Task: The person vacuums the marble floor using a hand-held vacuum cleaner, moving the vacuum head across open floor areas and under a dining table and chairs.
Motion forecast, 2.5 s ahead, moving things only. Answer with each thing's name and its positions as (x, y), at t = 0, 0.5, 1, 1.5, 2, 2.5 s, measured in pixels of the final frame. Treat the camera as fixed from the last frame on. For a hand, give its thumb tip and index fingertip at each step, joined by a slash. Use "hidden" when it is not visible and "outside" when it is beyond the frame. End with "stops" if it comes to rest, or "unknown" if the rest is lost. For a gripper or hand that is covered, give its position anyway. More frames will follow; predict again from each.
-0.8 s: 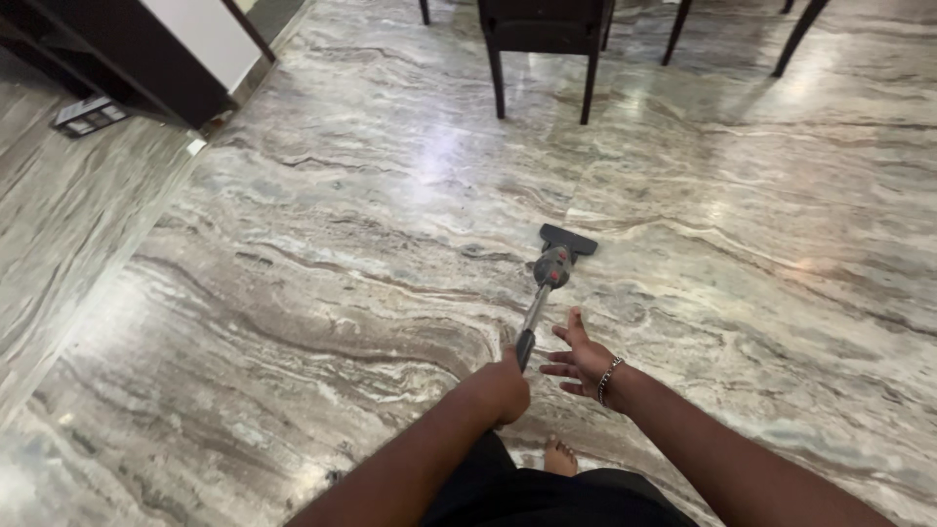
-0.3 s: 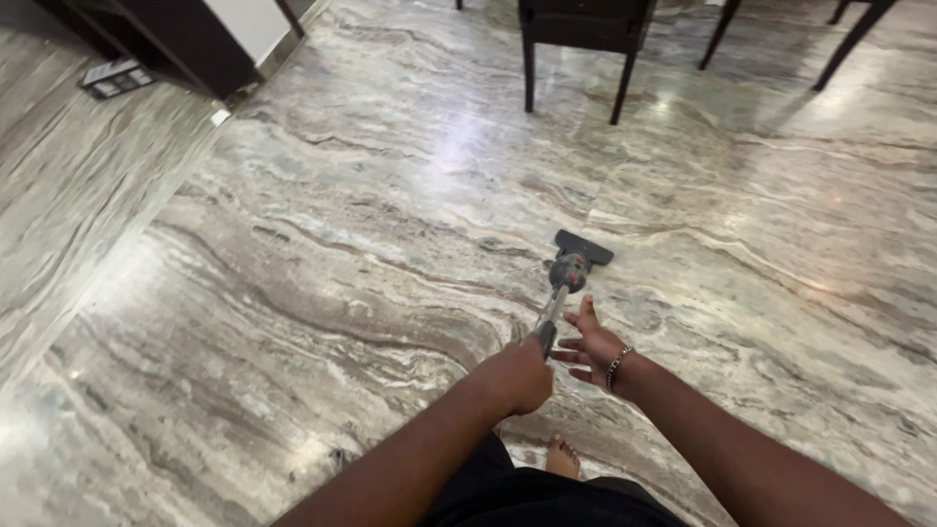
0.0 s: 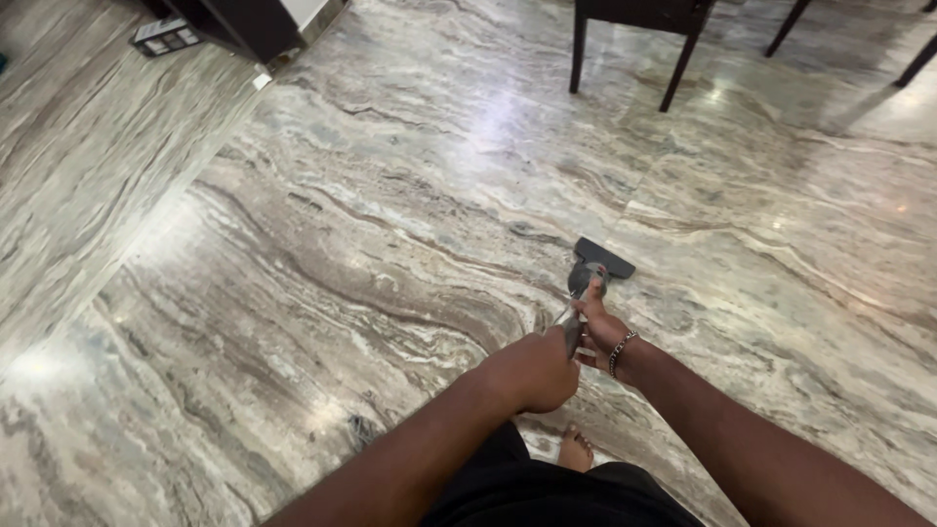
gray stick vacuum cleaner: (584, 290) (579, 296) (579, 270) (577, 259) (568, 257) (597, 248)
left hand: (570, 366)/(555, 348) (586, 410)/(563, 357) (559, 382)/(549, 326) (566, 339)/(549, 307) (568, 334)/(544, 295) (586, 322)/(562, 292)
right hand: (595, 282)/(569, 302) (592, 291)/(571, 314) (593, 278)/(570, 300) (594, 278)/(576, 289) (608, 268)/(596, 280) (616, 260)/(597, 279)

